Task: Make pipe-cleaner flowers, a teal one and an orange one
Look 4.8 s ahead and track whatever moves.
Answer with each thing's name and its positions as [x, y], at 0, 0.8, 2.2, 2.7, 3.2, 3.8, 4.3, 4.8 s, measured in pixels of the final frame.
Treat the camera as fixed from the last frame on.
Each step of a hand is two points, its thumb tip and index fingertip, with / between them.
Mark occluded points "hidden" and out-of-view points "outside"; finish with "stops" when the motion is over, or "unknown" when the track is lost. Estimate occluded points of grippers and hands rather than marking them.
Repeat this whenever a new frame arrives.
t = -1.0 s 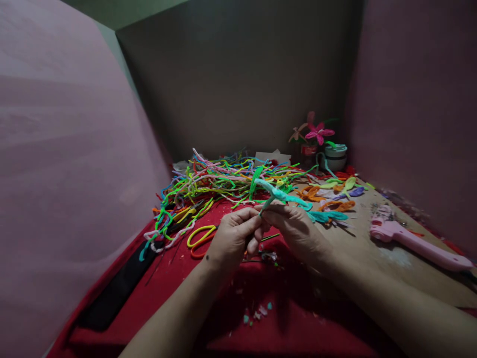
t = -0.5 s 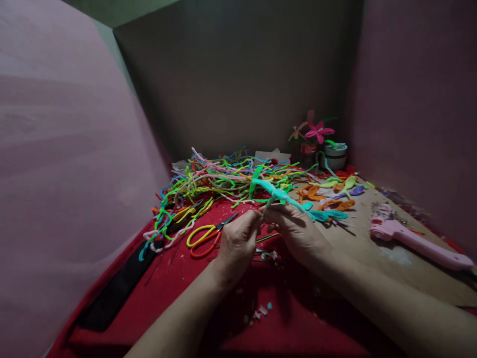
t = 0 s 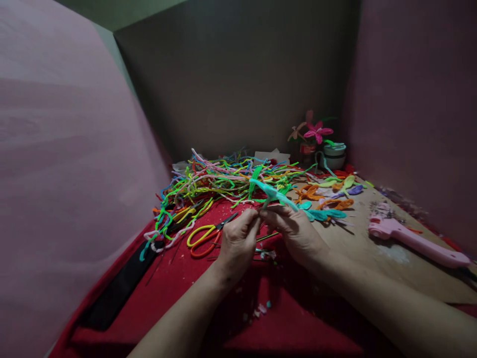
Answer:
teal pipe-cleaner flower on stem: [271, 193] [269, 192] [268, 193] [272, 195] [264, 189] [290, 171] [292, 171] [288, 176]
left hand: [260, 220]/[264, 226] [262, 218]/[259, 229] [260, 219]/[260, 227] [261, 221]/[260, 230] [260, 217]/[258, 229] [246, 194]/[247, 195] [253, 186]/[253, 188] [268, 194]/[262, 201]
right hand: [263, 214]/[262, 214] [263, 215]/[259, 212] [262, 216]/[260, 221] [262, 217]/[260, 218] [261, 217]/[257, 222] [283, 193]/[279, 191] [285, 193]/[282, 192] [279, 199]/[277, 196]

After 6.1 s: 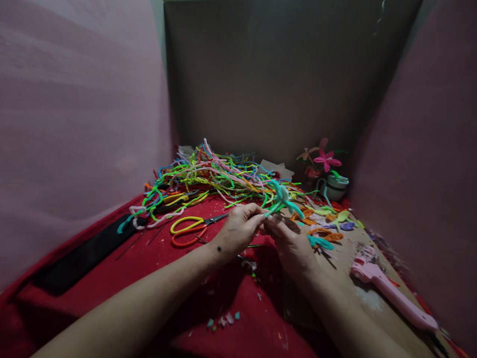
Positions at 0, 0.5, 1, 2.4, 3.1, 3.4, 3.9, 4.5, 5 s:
teal pipe-cleaner flower on stem: [282, 197] [286, 203] [284, 201] [287, 199] [286, 199] [286, 198] [293, 201] [297, 200] [294, 195]
long green pipe-cleaner leaf: [277, 194] [273, 206] [273, 206] [276, 205] [276, 206] [277, 206] [278, 205] [278, 203] [277, 201]

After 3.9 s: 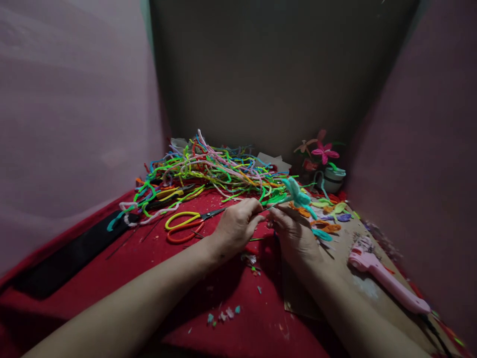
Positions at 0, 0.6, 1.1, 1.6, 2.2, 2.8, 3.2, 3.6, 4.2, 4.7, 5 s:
teal pipe-cleaner flower on stem: [294, 193] [298, 192] [295, 187] [299, 191] [304, 189] [292, 196] [290, 199] [289, 195] [294, 199] [288, 191] [289, 189]
long green pipe-cleaner leaf: [277, 198] [278, 195] [276, 194] [276, 194] [263, 194] [269, 184] [279, 189] [281, 186] [284, 189] [289, 193] [298, 193]
left hand: [266, 217]/[263, 218] [266, 214]/[266, 219] [270, 213]/[270, 222] [270, 211]/[270, 219] [244, 210]/[243, 216] [259, 205]/[255, 210] [269, 214]/[262, 216] [271, 215]/[267, 218] [264, 217]/[268, 225] [268, 212]/[265, 216] [274, 216]/[268, 218]
right hand: [273, 211]/[270, 210] [274, 208]/[273, 211] [274, 209]/[268, 204] [275, 209]/[272, 204] [282, 203]/[280, 204] [272, 211]/[270, 211] [266, 215]/[270, 221] [271, 213]/[270, 220] [270, 212]/[268, 216] [273, 210]/[270, 218] [274, 213]/[272, 216]

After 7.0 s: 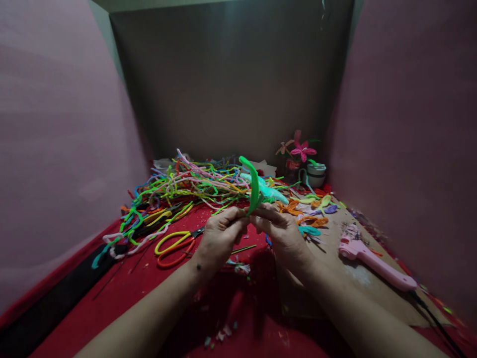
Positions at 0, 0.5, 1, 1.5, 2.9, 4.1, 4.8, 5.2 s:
teal pipe-cleaner flower on stem: [267, 193] [275, 198] [271, 196] [270, 193] [269, 192] [269, 191] [272, 198] [263, 193]
long green pipe-cleaner leaf: [254, 182] [258, 185] [263, 190] [271, 200] [258, 186] [258, 196] [273, 205] [280, 193]
left hand: [251, 219]/[250, 230] [255, 229]/[248, 236] [251, 220]/[252, 231] [255, 226]/[252, 231] stops

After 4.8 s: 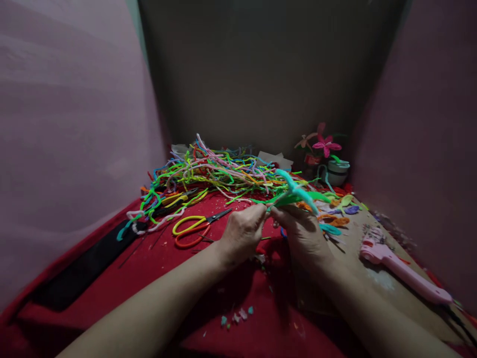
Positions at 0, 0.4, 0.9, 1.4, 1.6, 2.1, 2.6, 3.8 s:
teal pipe-cleaner flower on stem: [296, 190] [288, 184] [289, 184] [299, 185] [297, 183] [294, 186] [292, 186] [301, 196]
long green pipe-cleaner leaf: [297, 197] [307, 184] [304, 187] [291, 172] [288, 173] [285, 176] [282, 178] [284, 198]
left hand: [270, 216]/[268, 226] [275, 214]/[273, 225] [271, 213]/[266, 225] [271, 215]/[270, 223] [274, 213]/[267, 224] [268, 215]/[264, 226] [271, 213]/[266, 226] [267, 218]/[274, 212]
right hand: [273, 210]/[273, 213] [274, 213]/[274, 216] [276, 208]/[276, 216] [277, 213]/[275, 213] [277, 210]/[279, 212] [273, 211]/[273, 213] [274, 211]/[274, 215] [275, 212]/[276, 223]

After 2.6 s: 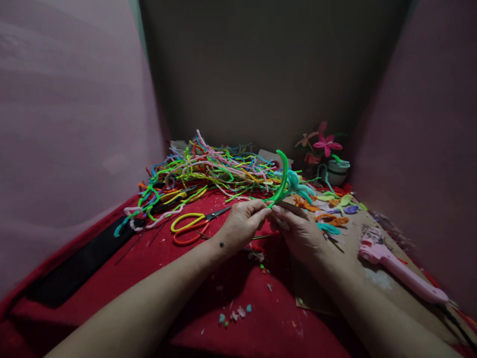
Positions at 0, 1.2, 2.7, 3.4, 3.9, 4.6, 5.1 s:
teal pipe-cleaner flower on stem: [294, 184] [303, 194] hidden [290, 184] [289, 184] [283, 187] [291, 196]
long green pipe-cleaner leaf: [284, 176] [285, 196] hidden [313, 191] [302, 189] [292, 190] [281, 187]
left hand: [272, 211]/[267, 224] [267, 216]/[274, 210] unknown

